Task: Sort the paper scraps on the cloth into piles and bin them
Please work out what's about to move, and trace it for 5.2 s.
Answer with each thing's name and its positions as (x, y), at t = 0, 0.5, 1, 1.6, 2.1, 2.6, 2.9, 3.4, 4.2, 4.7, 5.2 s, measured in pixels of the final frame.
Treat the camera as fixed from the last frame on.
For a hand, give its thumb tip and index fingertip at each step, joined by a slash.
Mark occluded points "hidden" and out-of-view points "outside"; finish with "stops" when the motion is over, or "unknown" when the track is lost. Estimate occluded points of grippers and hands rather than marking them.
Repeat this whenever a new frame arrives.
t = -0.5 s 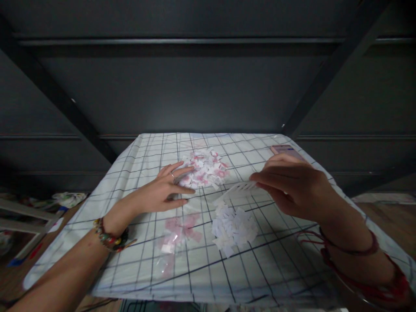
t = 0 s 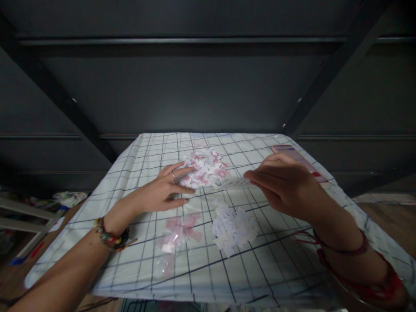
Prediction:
translucent plastic scraper card: (234, 183) (226, 185) (223, 188) (233, 179) (230, 179) (226, 182) (224, 182) (217, 194) (222, 180) (216, 183) (206, 190)
left hand: (185, 201)/(195, 195) (185, 199)/(195, 193) (183, 197)/(193, 192) (181, 196)/(192, 193) (181, 196)/(192, 194) (181, 196)/(193, 193) (181, 196)/(193, 193) (183, 193)/(194, 187) (185, 201)/(193, 170) (183, 200)/(187, 166) (179, 201)/(181, 164)
right hand: (258, 178)/(245, 182) (252, 184)/(235, 191) (246, 186)/(231, 192) (258, 173)/(243, 176) (255, 175)/(238, 179) (250, 181)/(236, 184) (246, 180)/(233, 184) (240, 189)/(226, 197) (245, 176)/(229, 181) (236, 181)/(225, 183) (228, 187)/(213, 193)

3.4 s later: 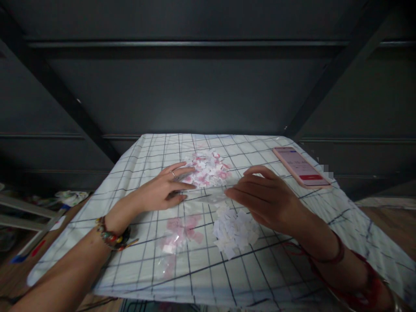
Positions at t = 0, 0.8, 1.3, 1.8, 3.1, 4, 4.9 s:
translucent plastic scraper card: (219, 196) (224, 181) (218, 184) (208, 192) (208, 201) (228, 185) (222, 184)
left hand: (185, 194)/(195, 188) (186, 202)/(195, 171) (185, 201)/(189, 167) (181, 202)/(183, 165) unknown
right hand: (243, 192)/(228, 198) (247, 179)/(231, 183) (238, 184)/(227, 185) (231, 189)/(215, 195) (234, 196)/(220, 202) (258, 182)/(237, 185) (249, 182)/(230, 186)

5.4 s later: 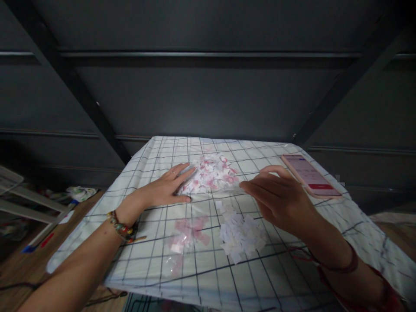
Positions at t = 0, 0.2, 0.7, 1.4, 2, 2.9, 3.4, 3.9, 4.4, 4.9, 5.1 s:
translucent plastic scraper card: (232, 189) (232, 188) (236, 188) (243, 188) (248, 188) (244, 191) (240, 198) (247, 179) (227, 188) (235, 193) (232, 191)
right hand: (257, 187)/(240, 189) (257, 186)/(241, 189) (262, 186)/(244, 189) (271, 184)/(255, 186) (278, 183)/(261, 185) (272, 186)/(256, 189) (266, 190)/(255, 199) (271, 177)/(256, 179) (248, 186)/(235, 190) (259, 186)/(244, 191) (260, 186)/(246, 192)

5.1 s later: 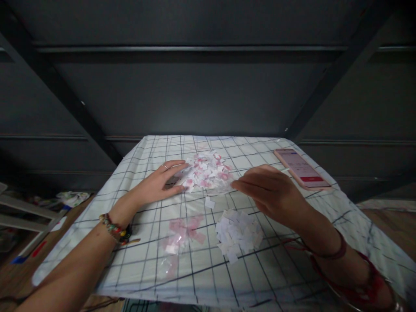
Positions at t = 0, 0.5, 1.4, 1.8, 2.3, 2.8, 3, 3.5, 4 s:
translucent plastic scraper card: (224, 189) (245, 197) (243, 172) (242, 174) (238, 179) (241, 177) (236, 180) (235, 186) (231, 189)
left hand: (186, 187)/(189, 167) (185, 201)/(190, 165) (193, 203)/(206, 187) (194, 205)/(202, 195) (195, 204)/(205, 192) (194, 204)/(205, 192) (195, 203)/(206, 192) (194, 202)/(205, 192) (193, 201)/(204, 190)
right hand: (251, 183)/(238, 189) (264, 181)/(254, 190) (267, 168)/(250, 170) (269, 171)/(248, 175) (262, 174)/(245, 180) (265, 173)/(250, 178) (259, 176)/(245, 182) (254, 181)/(242, 187) (251, 184)/(239, 189)

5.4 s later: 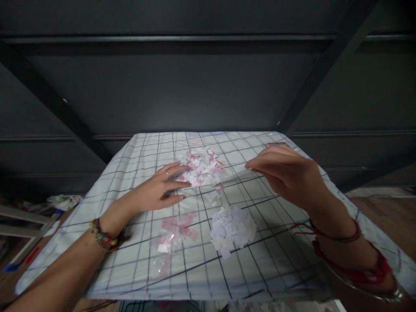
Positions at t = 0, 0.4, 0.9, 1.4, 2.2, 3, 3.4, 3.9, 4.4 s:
translucent plastic scraper card: (237, 174) (244, 176) (234, 171) (219, 177) (228, 183) (228, 185) (236, 191) (224, 191) (235, 219)
left hand: (182, 197)/(192, 186) (182, 197)/(192, 186) (182, 196)/(192, 186) (182, 196)/(192, 186) (181, 196)/(191, 186) (181, 196)/(190, 186) (181, 197)/(190, 186) (182, 199)/(193, 188) (194, 227)/(207, 217)
right hand: (257, 166)/(245, 172) (265, 164)/(254, 172) (259, 166)/(245, 171) (240, 175)/(229, 180) (251, 173)/(240, 178) (252, 174)/(243, 182) (253, 175)/(247, 184) (244, 180)/(234, 184) (273, 221)/(250, 226)

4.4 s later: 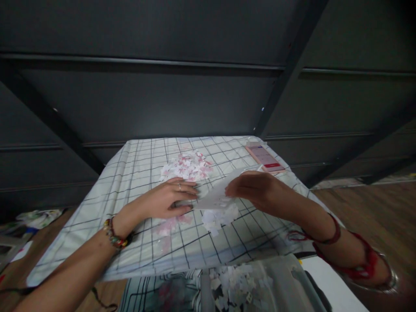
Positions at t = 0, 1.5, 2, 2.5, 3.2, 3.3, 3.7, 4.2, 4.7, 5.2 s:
translucent plastic scraper card: (218, 194) (238, 220) (267, 251) (280, 254) (237, 210) (233, 205) (218, 189) (190, 177) (195, 180) (178, 202)
pile of white paper scraps: (220, 215) (232, 234) (240, 283) stops
left hand: (190, 209)/(200, 201) (196, 214)/(201, 211) (198, 214)/(204, 210) (199, 215)/(205, 209) (200, 218)/(208, 213) (198, 216)/(206, 209) (170, 185)/(178, 181) (164, 176)/(170, 172) (162, 180)/(162, 165) (160, 200)/(157, 168)
right hand: (240, 191)/(228, 198) (261, 209)/(247, 216) (299, 237)/(285, 243) (318, 255)/(313, 265) unknown

